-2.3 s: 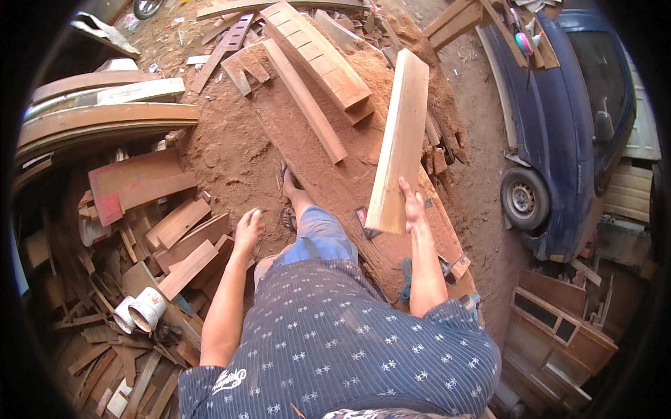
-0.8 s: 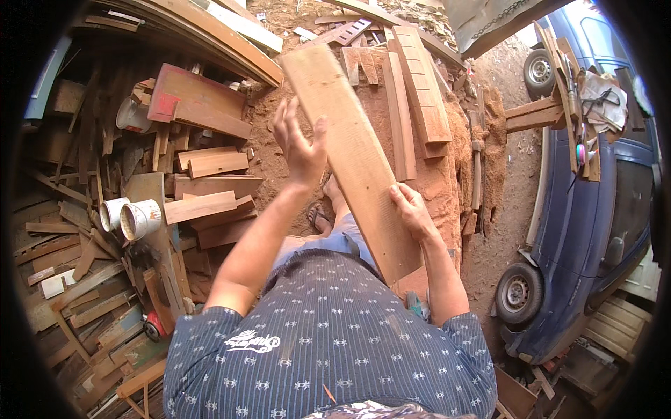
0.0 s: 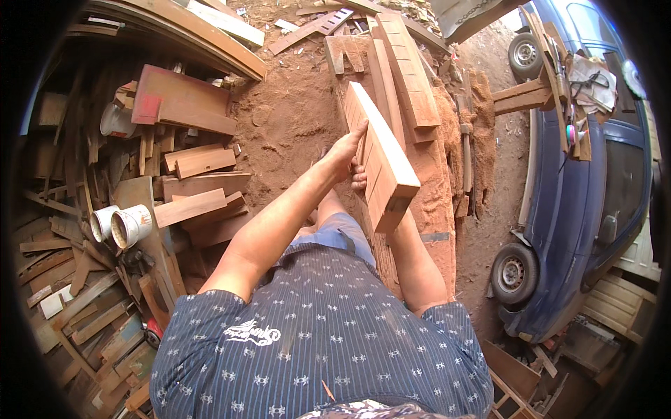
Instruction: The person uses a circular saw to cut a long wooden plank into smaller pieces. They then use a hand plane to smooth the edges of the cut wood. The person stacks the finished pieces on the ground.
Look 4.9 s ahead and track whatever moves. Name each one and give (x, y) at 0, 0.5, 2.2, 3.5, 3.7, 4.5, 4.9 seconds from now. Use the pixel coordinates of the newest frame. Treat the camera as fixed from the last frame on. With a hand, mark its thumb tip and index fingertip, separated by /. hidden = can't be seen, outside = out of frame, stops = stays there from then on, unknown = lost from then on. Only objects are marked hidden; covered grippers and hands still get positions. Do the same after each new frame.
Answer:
smooth wooden plank: (380, 152) (375, 126) (331, 78) (361, 137) stops
teal circular saw: (420, 295) (420, 295) (420, 295) (420, 295) (420, 295) (447, 343) (436, 393)
metal try square: (433, 237) (433, 237) (433, 237) (416, 237) (427, 231) (428, 209) (428, 209)
left hand: (366, 120)/(368, 145) (354, 93)/(374, 112) (245, 104)/(221, 77) (250, 203)/(242, 200) (261, 210)/(255, 205) (284, 237)/(278, 235) (310, 249)/(301, 241)
right hand: (376, 157)/(357, 162) (372, 118)/(352, 123) (350, 140)/(360, 131) (384, 238)/(396, 232) (402, 246)/(411, 241) (449, 332)/(454, 324) (434, 382)/(441, 378)

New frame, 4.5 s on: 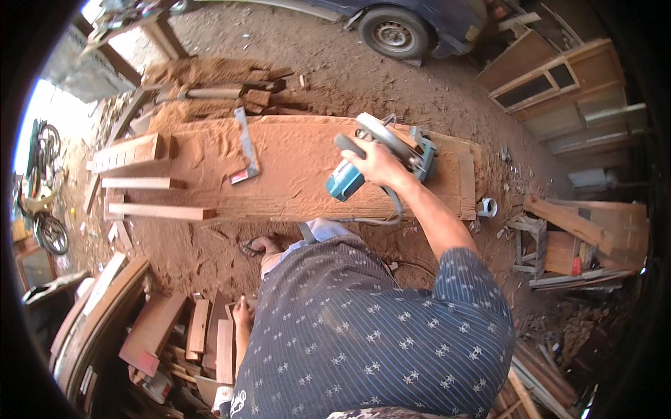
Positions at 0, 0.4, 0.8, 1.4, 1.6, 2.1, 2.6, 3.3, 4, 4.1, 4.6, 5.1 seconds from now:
smooth wooden plank: (159, 212) (159, 212) (159, 212) (159, 212) (159, 212) (159, 212) (153, 213) (108, 208) (105, 212) (104, 214) (122, 232) (88, 272)
teal circular saw: (369, 157) (475, 178) (456, 191) (467, 185) (467, 185) (467, 185) (467, 185) hidden hidden hidden hidden hidden
teal electric hand planer: (423, 153) (423, 153) (423, 153) (412, 162) (415, 163) (316, 182) (247, 176) (280, 178) (286, 181) (286, 180) (280, 178) (214, 207)
left hand: (239, 294)/(241, 296) (253, 274)/(252, 277) (247, 280)/(247, 280) (269, 280)/(267, 283) (265, 262)/(261, 264) (230, 220)/(212, 218) (215, 220)/(183, 213) (112, 203)/(99, 228) (104, 205)/(95, 232) (103, 206)/(94, 232) (192, 210)/(172, 212) (212, 224)/(192, 223)
right hand: (344, 155)/(348, 141) (451, 180)/(455, 163) (442, 208)/(441, 208) (415, 157)/(419, 154) (415, 148)/(416, 151) (328, 170)/(333, 170) (264, 175)/(272, 172) (266, 173)/(275, 159) (268, 173)/(274, 154) (270, 170)/(277, 152) (290, 174)/(296, 169) (238, 179)/(252, 186)

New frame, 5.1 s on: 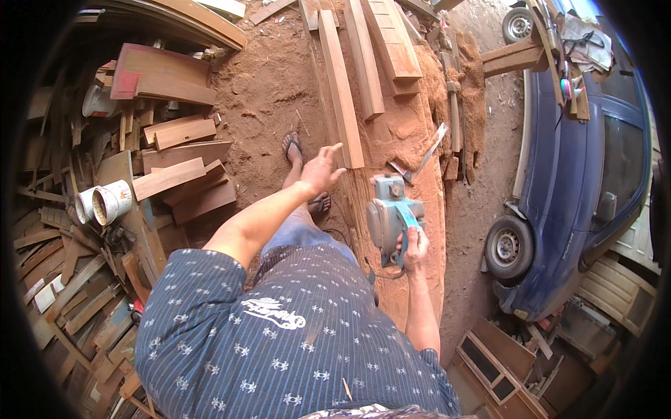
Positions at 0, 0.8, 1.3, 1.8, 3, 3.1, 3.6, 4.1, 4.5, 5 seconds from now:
teal electric hand planer: (392, 218) (352, 126) (339, 71) (330, 27) (349, 109) (344, 86) (323, 17) (324, 18) (339, 58) (356, 126)
left hand: (342, 171)/(337, 144) (266, 193)/(255, 186) (263, 177)/(253, 172) (248, 176)/(238, 173) (334, 186)/(330, 172) (352, 187)/(351, 171) (351, 175)/(363, 155) (350, 175)/(363, 154) (355, 181)/(363, 158) (352, 201)/(354, 192)
right hand: (413, 227)/(404, 234) (367, 128)/(365, 143) (356, 61)/(353, 79) (346, 8)/(340, 26) (374, 105)/(364, 119) (369, 79)/(359, 96) outside/(338, 16) outside/(337, 14) (356, 39)/(351, 57) (373, 116)/(366, 130)

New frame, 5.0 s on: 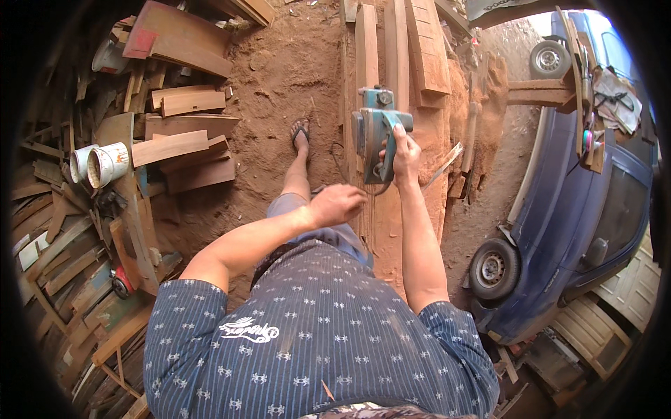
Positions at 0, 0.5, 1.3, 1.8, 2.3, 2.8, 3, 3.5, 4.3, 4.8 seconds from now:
smooth wooden plank: (396, 54) (396, 54) (396, 54) (412, 83) (406, 129) (385, 109) (385, 117) (378, 50) (382, 74) (378, 80)
teal electric hand planer: (380, 133) (381, 192) (401, 236) stops
left hand: (360, 208)/(364, 199) (374, 115)/(372, 95) (334, 169)/(337, 154) (349, 125)/(348, 115) (408, 120)/(406, 122) (385, 143)/(366, 130) (388, 155)/(374, 141) (368, 112)/(361, 107) (384, 115)/(375, 111) (388, 112)/(372, 110)
right hand: (399, 126)/(388, 139) (394, 197)/(385, 202) (402, 149)/(424, 146) (426, 119)/(421, 121) (408, 192)/(400, 185) (384, 178)/(401, 168) (385, 187)/(400, 174) (385, 86)/(405, 79) (380, 132)/(394, 121) (377, 162)/(391, 151)

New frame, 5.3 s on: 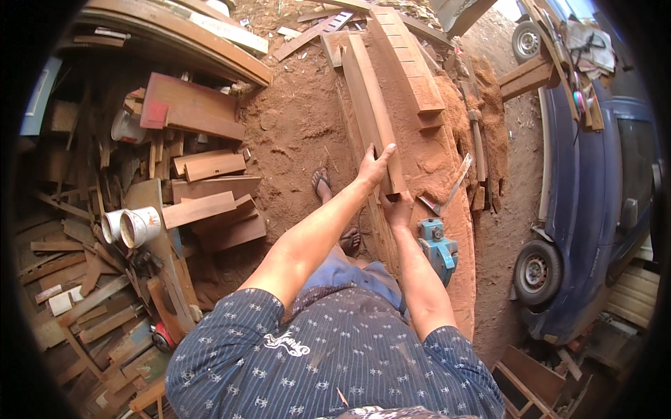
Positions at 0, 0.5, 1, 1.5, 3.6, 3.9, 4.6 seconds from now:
smooth wooden plank: (373, 115) (369, 115) (375, 117) (377, 119) (390, 115) (388, 113) (378, 115)
left hand: (393, 146)/(370, 145) (385, 146)/(369, 144) (385, 146)/(377, 148) (390, 165)/(379, 169) (407, 159)/(383, 156) (409, 162)/(386, 157) (416, 165)/(386, 158)
right hand: (382, 192)/(391, 186) (377, 193)/(385, 192) (374, 201)/(387, 192) (389, 239)/(399, 230) (437, 209)/(440, 197) (433, 206)/(439, 196) (421, 203)/(423, 196)

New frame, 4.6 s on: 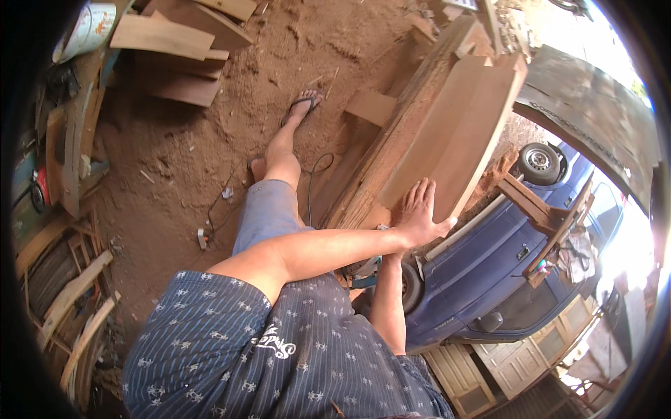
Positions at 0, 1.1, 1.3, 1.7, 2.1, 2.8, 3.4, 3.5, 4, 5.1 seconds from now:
smooth wooden plank: (461, 147) (525, 137) (510, 144) (454, 134) (453, 129) (462, 161) stops
left hand: (452, 221)/(428, 178) (548, 172)/(513, 132) (518, 178)/(494, 163) (421, 195)/(399, 162) (436, 186)/(410, 150) (440, 186)/(431, 170) outside outside outside unknown
right hand: (403, 219)/(408, 212) (480, 191)/(483, 188) (452, 194)/(457, 191) (378, 194)/(385, 192) (384, 187)/(390, 186) (396, 217)/(410, 205) outside outside outside outside

